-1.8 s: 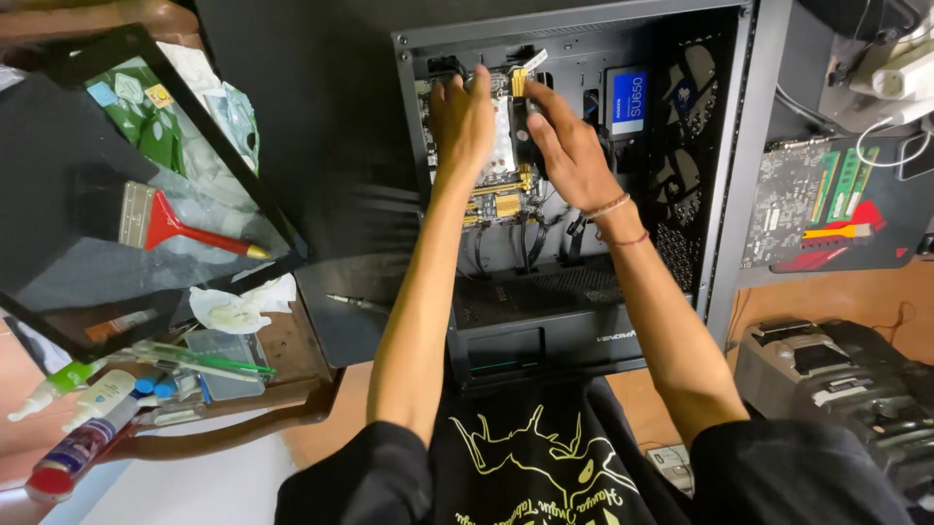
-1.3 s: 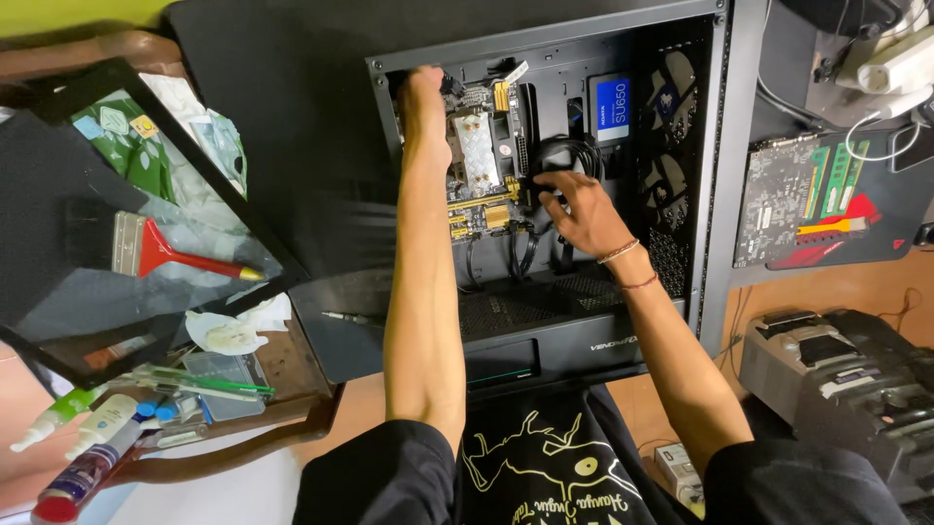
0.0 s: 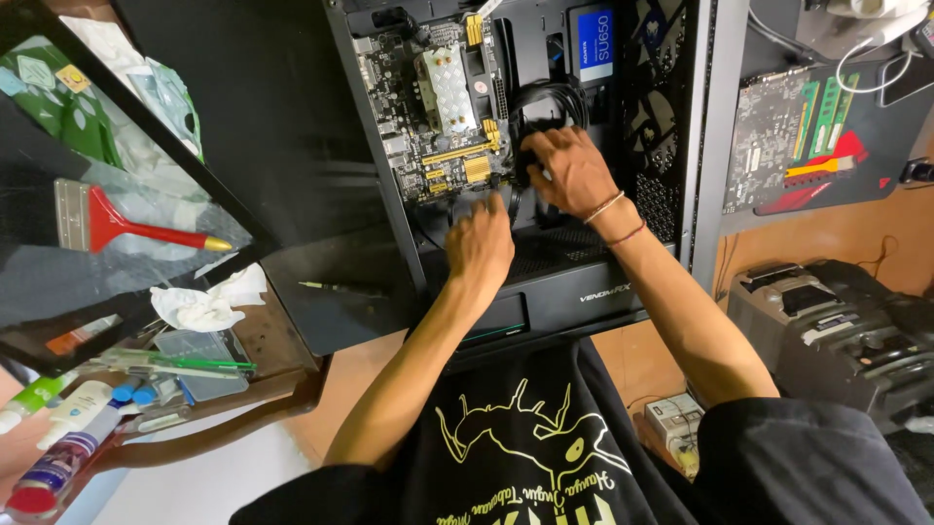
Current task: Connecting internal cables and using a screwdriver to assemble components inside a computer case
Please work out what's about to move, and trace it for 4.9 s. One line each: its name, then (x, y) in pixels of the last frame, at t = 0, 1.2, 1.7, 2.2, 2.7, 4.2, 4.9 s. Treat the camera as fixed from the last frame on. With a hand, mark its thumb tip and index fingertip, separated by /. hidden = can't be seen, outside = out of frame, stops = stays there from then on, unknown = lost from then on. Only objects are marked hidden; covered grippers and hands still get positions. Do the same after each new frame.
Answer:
left hand: (498, 234)/(493, 209) (537, 220)/(541, 220) (537, 218)/(534, 230) (534, 225)/(529, 236) (548, 237)/(548, 234) (542, 239)/(530, 246) (544, 240)/(528, 249)
right hand: (532, 174)/(530, 151) (528, 167)/(526, 159) (519, 153)/(519, 152) (535, 167)/(545, 174) (539, 179)/(544, 170) (509, 164)/(527, 168) (510, 168)/(530, 168)

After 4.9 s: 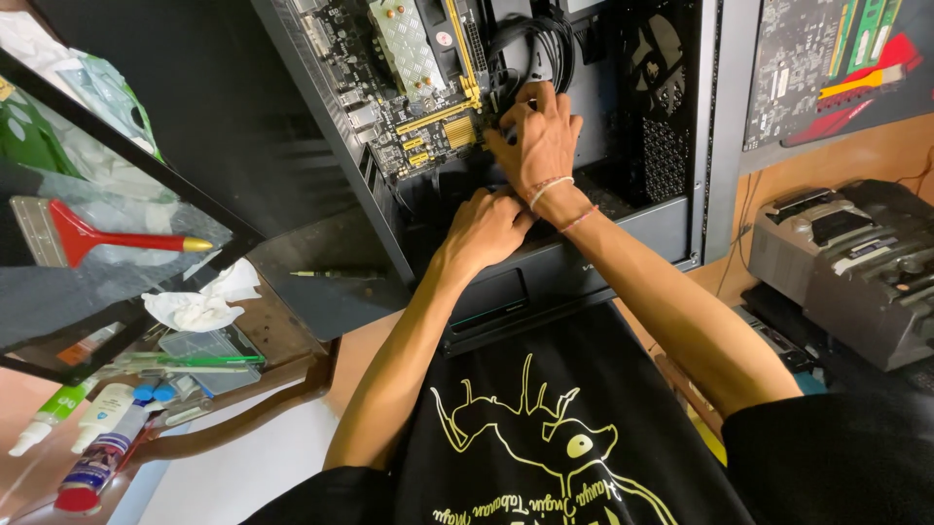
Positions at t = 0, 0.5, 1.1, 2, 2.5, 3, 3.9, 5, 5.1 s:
left hand: (532, 211)/(517, 221) (532, 209)/(536, 189) stops
right hand: (489, 131)/(511, 129) (504, 129)/(503, 123) (516, 145)/(515, 139) (503, 126)/(500, 132) (508, 117)/(512, 119) (526, 126)/(517, 134) (508, 132)/(517, 132) (523, 73)/(483, 95) (502, 126)/(521, 133)

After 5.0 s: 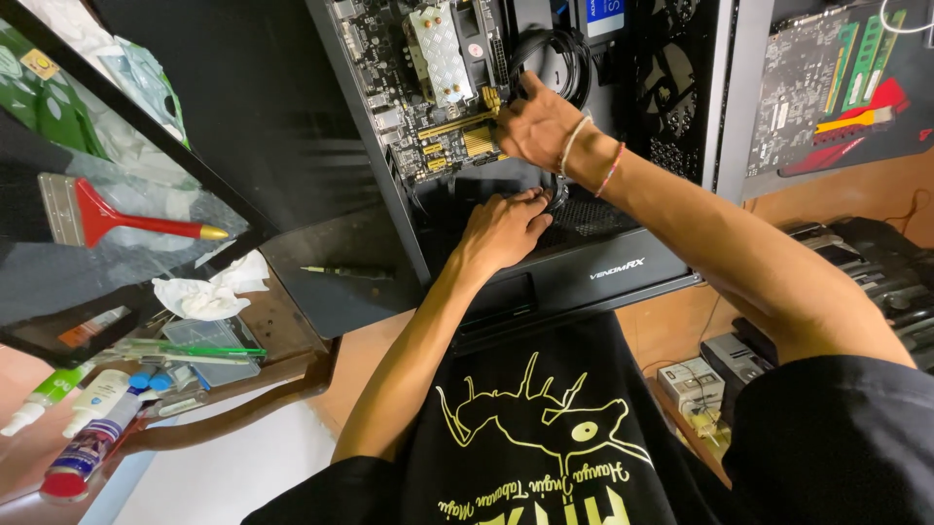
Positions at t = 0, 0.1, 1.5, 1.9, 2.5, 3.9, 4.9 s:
left hand: (547, 218)/(549, 198) (547, 219)/(551, 196) (547, 217)/(549, 193) (546, 218)/(551, 193) (547, 218)/(548, 194) (543, 214)/(523, 166) (513, 214)/(495, 218)
right hand: (544, 89)/(504, 108) (522, 137)/(540, 144) (537, 75)/(540, 88) (565, 80)/(544, 80) (545, 119)/(560, 115) (548, 106)/(562, 95) (518, 171)/(529, 166)

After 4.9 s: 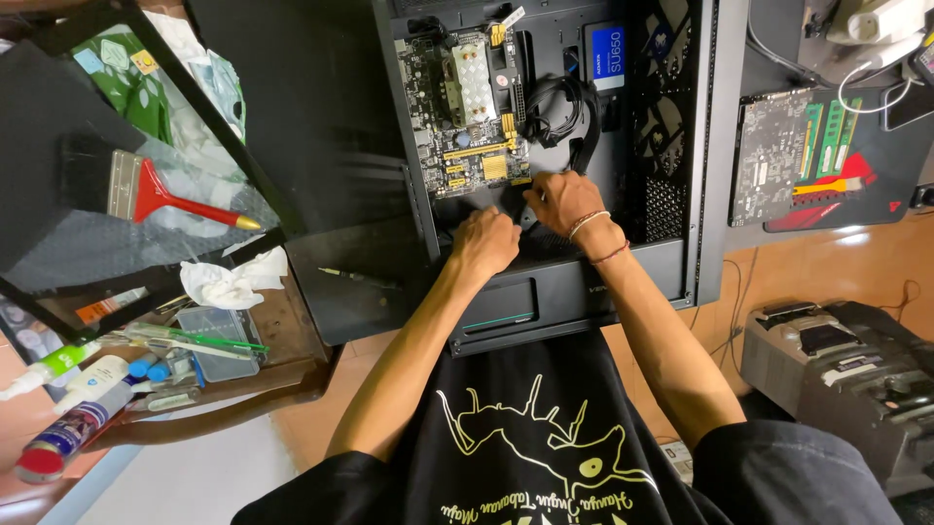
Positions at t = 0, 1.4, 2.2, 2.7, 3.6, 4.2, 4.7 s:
black-handled screwdriver: (359, 277) (359, 277) (359, 277) (359, 277) (352, 269) (325, 320) (531, 270)
left hand: (519, 232)/(502, 238) (634, 319)/(649, 267) (604, 235)/(568, 217) (522, 378)/(536, 363) (353, 314)/(351, 313) (327, 325)/(330, 316) (454, 284)/(459, 279)
right hand: (526, 197)/(536, 194) (575, 165)/(580, 132) (566, 172)/(567, 146) (508, 175)/(512, 181) (378, 284)/(368, 244) (338, 320)/(321, 307) (543, 268)/(511, 247)

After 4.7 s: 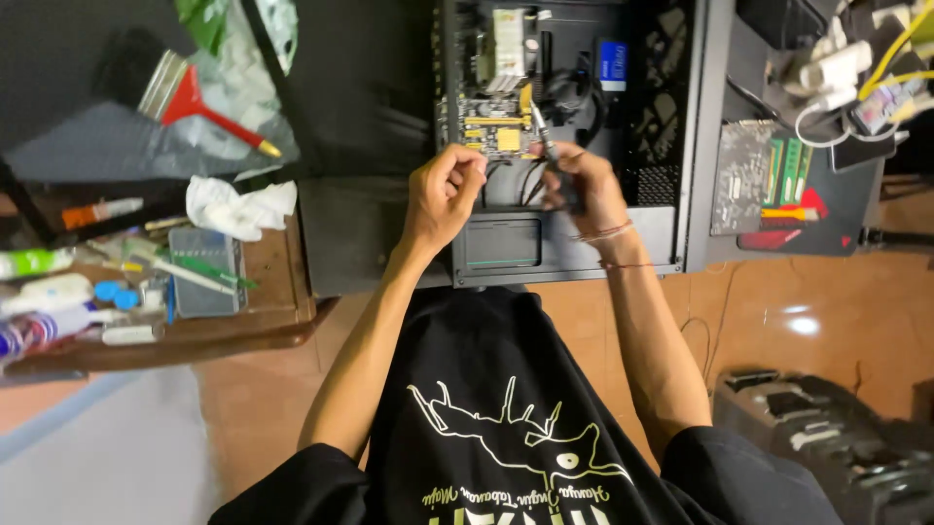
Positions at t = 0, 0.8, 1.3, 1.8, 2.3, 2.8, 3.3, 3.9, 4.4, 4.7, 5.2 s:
black-handled screwdriver: (553, 159) (624, 142) (589, 156) hidden hidden hidden hidden hidden hidden (570, 169) (578, 156)
bundle of black cables: (569, 108) (569, 108) (572, 104) (572, 108) (574, 104) (573, 104) (573, 100) (573, 100) (574, 98) (573, 93) (573, 87)
left hand: (480, 166)/(484, 165) (532, 184)/(522, 186) (525, 178)/(517, 162) (554, 182)/(549, 186) (556, 182)/(547, 194) (544, 187)/(533, 199) (515, 141)/(510, 139) (518, 135)/(511, 134) (518, 135)/(510, 135) (515, 138)/(506, 138) (512, 131)/(505, 134)
right hand: (562, 167)/(533, 150) (629, 136)/(612, 149) (581, 156)/(580, 157) (574, 158)/(575, 174) (561, 155)/(567, 157) (549, 157)/(559, 155) (546, 130)/(549, 134) (532, 140)/(532, 132) (541, 148)/(553, 136) (553, 144)/(571, 142) (573, 137)/(563, 134)

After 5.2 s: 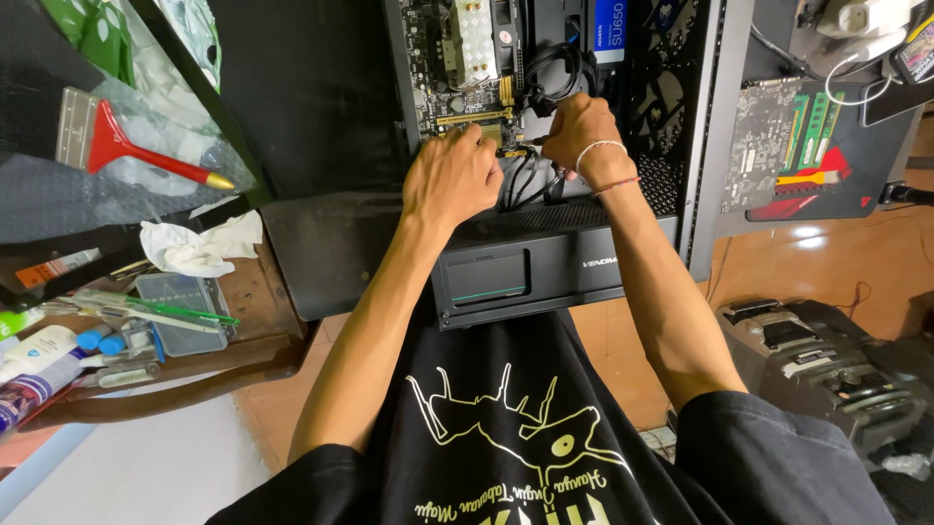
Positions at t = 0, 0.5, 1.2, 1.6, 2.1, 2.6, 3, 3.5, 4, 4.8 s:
black-handled screwdriver: (566, 172) (568, 177) hidden hidden (559, 189) (513, 144) (535, 123) (532, 133) stops
left hand: (487, 155)/(480, 154) (491, 156)/(481, 154) (490, 162)/(482, 159) (488, 162)/(483, 158) (539, 180)/(558, 167) (526, 150)/(526, 138) (547, 141)/(544, 117) (543, 135)/(537, 131) stops
right hand: (561, 144)/(549, 140) (559, 152)/(549, 149) (539, 164)/(560, 152) (561, 156)/(568, 147) (543, 189)/(561, 167) (623, 198)/(627, 194) (588, 153)/(573, 144) (598, 144)/(580, 129) (592, 144)/(576, 129) (590, 146)/(575, 129)

